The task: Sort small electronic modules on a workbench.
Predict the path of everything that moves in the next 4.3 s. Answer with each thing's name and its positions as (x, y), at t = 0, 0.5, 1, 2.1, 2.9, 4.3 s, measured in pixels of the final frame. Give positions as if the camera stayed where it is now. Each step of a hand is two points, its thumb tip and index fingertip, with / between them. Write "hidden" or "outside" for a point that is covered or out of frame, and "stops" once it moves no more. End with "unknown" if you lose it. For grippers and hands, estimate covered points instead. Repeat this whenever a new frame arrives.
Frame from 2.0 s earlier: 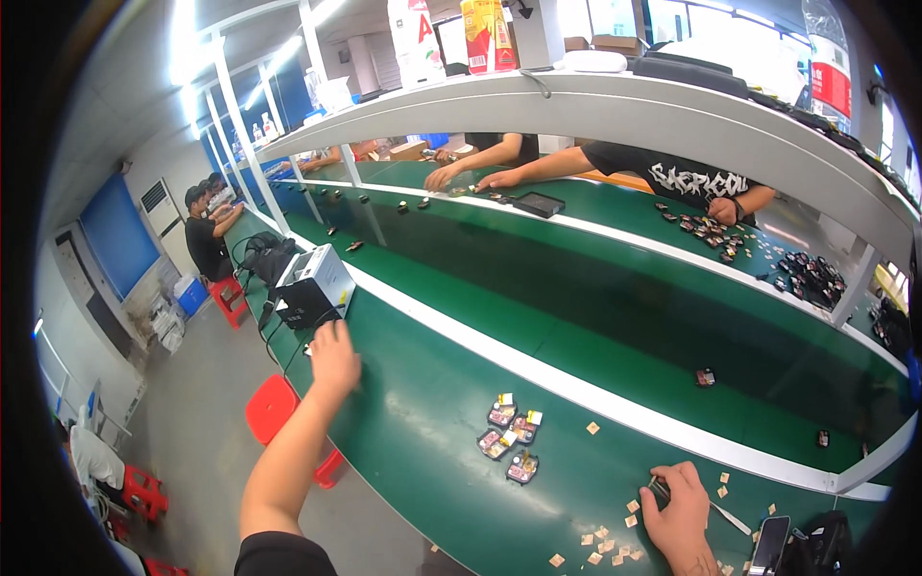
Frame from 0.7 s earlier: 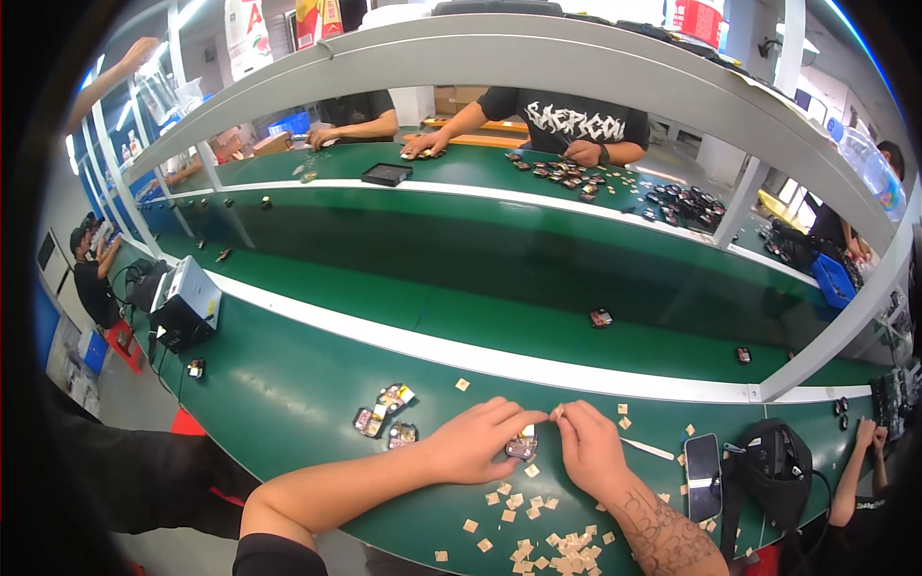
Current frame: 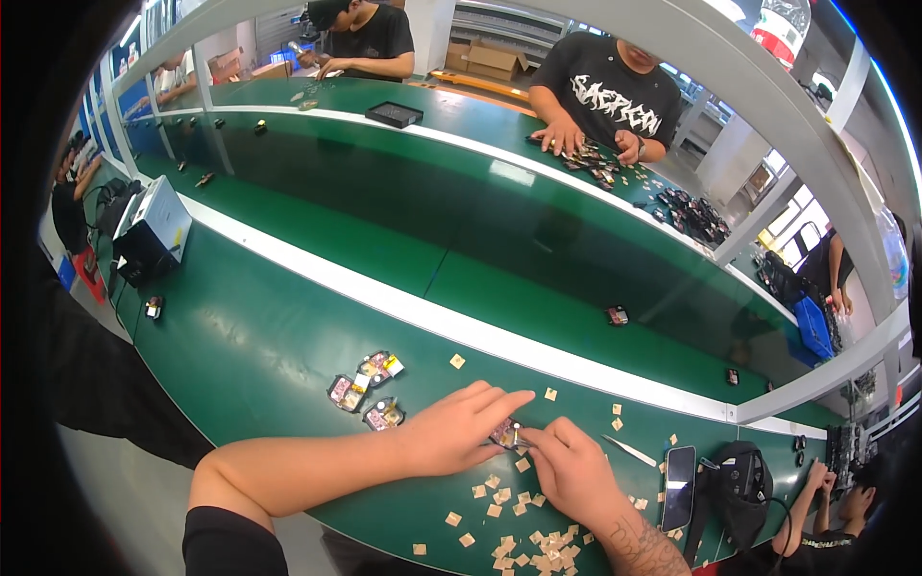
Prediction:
small black electronic module: (507, 435) (514, 437) (500, 440) (519, 438) (511, 447) (522, 452)
left hand: (499, 452)/(533, 393) (498, 455)/(529, 406) (493, 459)/(521, 410) (498, 461)/(505, 445) (506, 463)/(508, 437) (515, 457)/(525, 419)

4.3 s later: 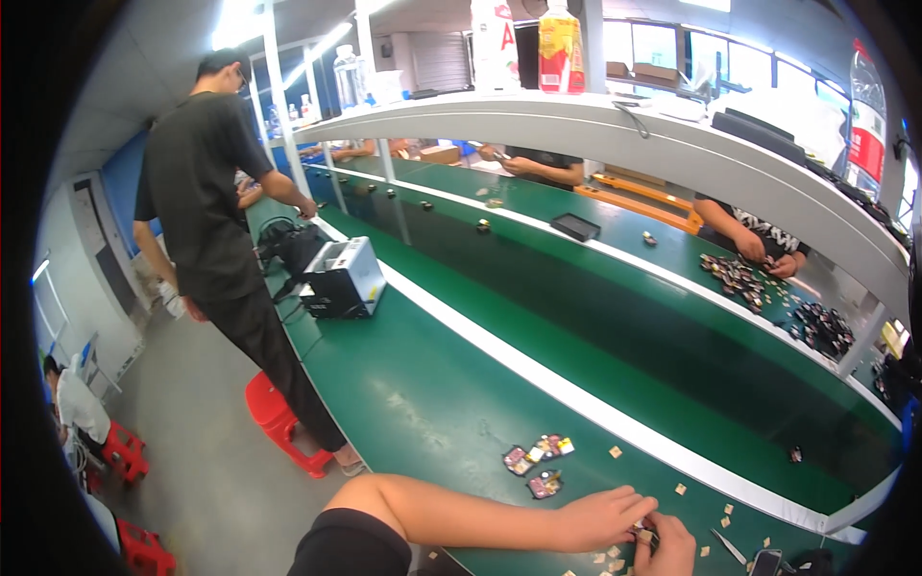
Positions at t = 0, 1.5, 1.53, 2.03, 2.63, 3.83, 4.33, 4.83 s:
small black electronic module: (640, 530) (649, 522) (646, 517) (662, 506) (713, 456) (747, 421) stops
small black electronic module: (545, 484) (545, 484) (545, 484) (545, 484) hidden hidden (623, 509) (631, 505)
black tweezers: (650, 539) (667, 506) (666, 502) (674, 516) hidden hidden (689, 499) (682, 513)
left hand: (629, 538)/(648, 507) (652, 510)/(650, 499) (650, 508)/(647, 499) (647, 511)/(650, 503) (669, 432)/(674, 426) (585, 510)/(604, 509) (622, 515)/(655, 495) (616, 516)/(648, 485)
right hand: (643, 532)/(648, 515) (662, 504)/(666, 502) (661, 504)/(665, 502) (656, 509)/(661, 508) (659, 507)/(659, 500) (650, 512)/(650, 501) (681, 501)/(681, 486) (673, 510)/(670, 494)

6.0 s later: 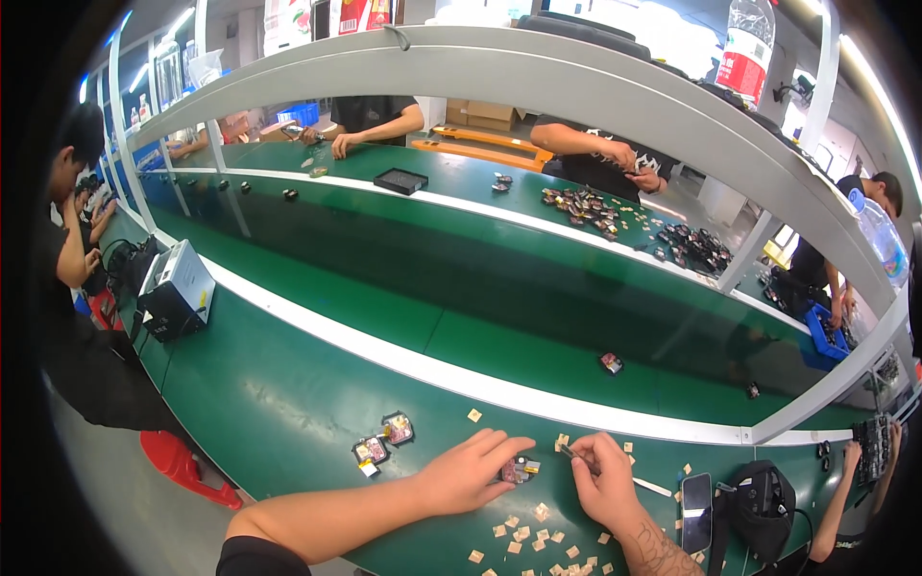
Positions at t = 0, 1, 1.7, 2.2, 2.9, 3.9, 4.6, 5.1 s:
small black electronic module: (517, 469) (526, 476) (523, 473) (522, 479) (528, 477) (536, 348) (528, 339) (528, 339)
small black electronic module: (398, 428) (398, 428) (398, 428) (398, 428) (398, 428) hidden (397, 433) (521, 466)
black tweezers: (581, 459) (548, 472) (550, 476) (555, 479) (543, 477) hidden hidden hidden
left hand: (507, 486)/(531, 443) (512, 493)/(523, 480) (512, 493)/(520, 481) (517, 493)/(522, 477) (514, 489)/(519, 476) (501, 336)/(496, 333) (388, 443)/(395, 405) (512, 465)/(542, 433)
right hand: (571, 461)/(573, 450) (538, 475)/(541, 463) (539, 480)/(534, 466) (537, 483)/(535, 465) (532, 476)/(531, 472) (564, 446)/(576, 429) (547, 454)/(546, 454) (570, 453)/(559, 446)

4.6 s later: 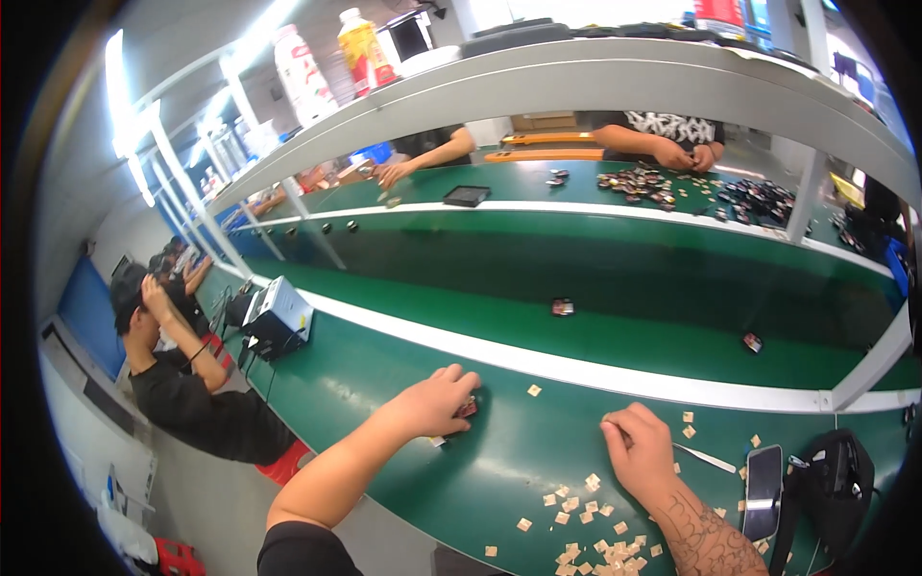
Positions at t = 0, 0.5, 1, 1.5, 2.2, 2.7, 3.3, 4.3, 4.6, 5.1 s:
small black electronic module: (465, 408) (572, 431) (575, 432) (586, 442) (586, 444) (582, 442) (581, 448) stops
black tweezers: hidden hidden (608, 450) (612, 452) (610, 455) (637, 440) (624, 450) stops
left hand: (466, 424)/(474, 389) (573, 439)/(599, 405) (572, 455)/(594, 402) (586, 465)/(612, 416) (584, 464)/(607, 424) (582, 463)/(604, 423) (579, 469)/(596, 437) (578, 470)/(588, 454) stops
right hand: (606, 426)/(606, 427) (628, 425)/(616, 418) (606, 454)/(603, 444) (616, 459)/(617, 452) (616, 464)/(616, 458) (621, 443)/(630, 436) (607, 454)/(608, 438) (610, 456)/(610, 446) (607, 462)/(606, 450) (613, 455)/(607, 447)

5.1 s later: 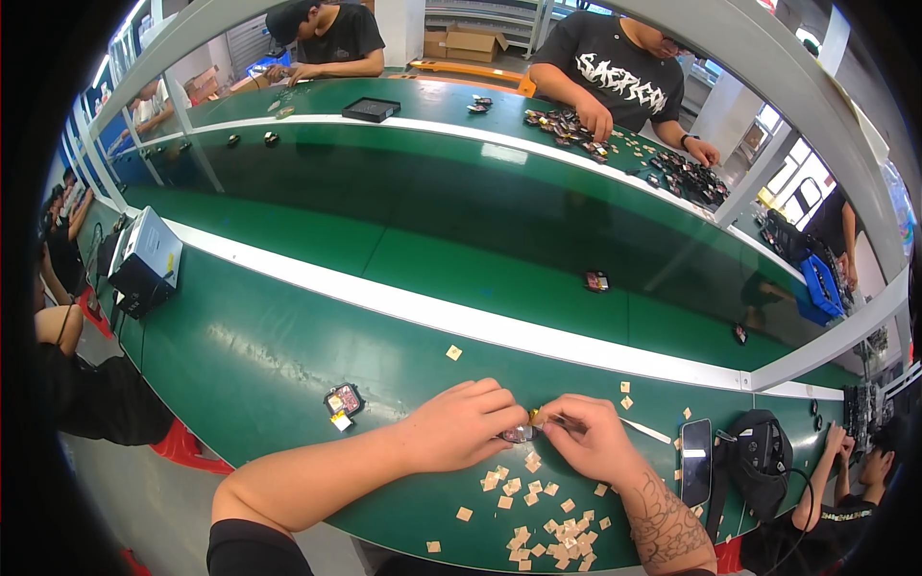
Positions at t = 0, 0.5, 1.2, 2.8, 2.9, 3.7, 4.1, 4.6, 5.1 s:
small black electronic module: (520, 429) (520, 432) (526, 430) (517, 431) (517, 431) (532, 445) (543, 431) (518, 286) (518, 286)
small black electronic module: (343, 403) (343, 403) (343, 403) (343, 403) (343, 403) (343, 403) (343, 403) (343, 403) (368, 408)
right hand: (544, 427)/(537, 419) (535, 426)/(539, 414) (549, 433)/(542, 418) (530, 433)/(527, 415) (530, 433)/(527, 415) (544, 411)/(544, 400) (553, 397)/(550, 394) (535, 413)/(530, 404) (521, 423)/(507, 408)

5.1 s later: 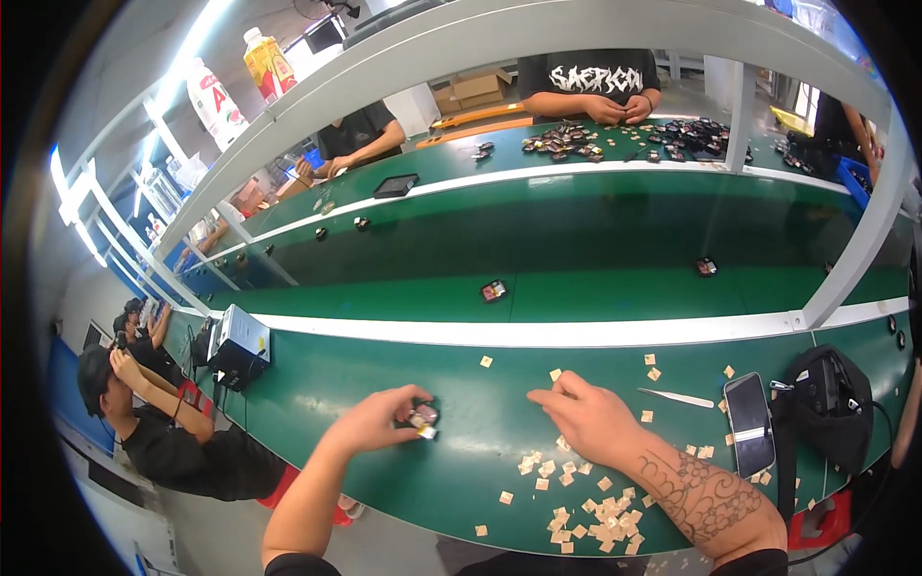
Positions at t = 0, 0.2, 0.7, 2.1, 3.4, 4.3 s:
small black electronic module: (424, 418) (489, 410) (534, 400) (538, 402) (548, 415) (549, 416)
black tweezers: hidden hidden (559, 407) (590, 392) (588, 412) (577, 418)
left hand: (422, 434)/(432, 398) (497, 430)/(494, 394) (546, 424)/(532, 374) (546, 424)/(550, 374) (542, 438)/(548, 424) (545, 439)/(546, 425)
right hand: (554, 412)/(536, 399) (559, 417)/(538, 398) (568, 413)/(560, 404) (586, 399)/(579, 382) (570, 421)/(564, 408) (565, 426)/(560, 409)

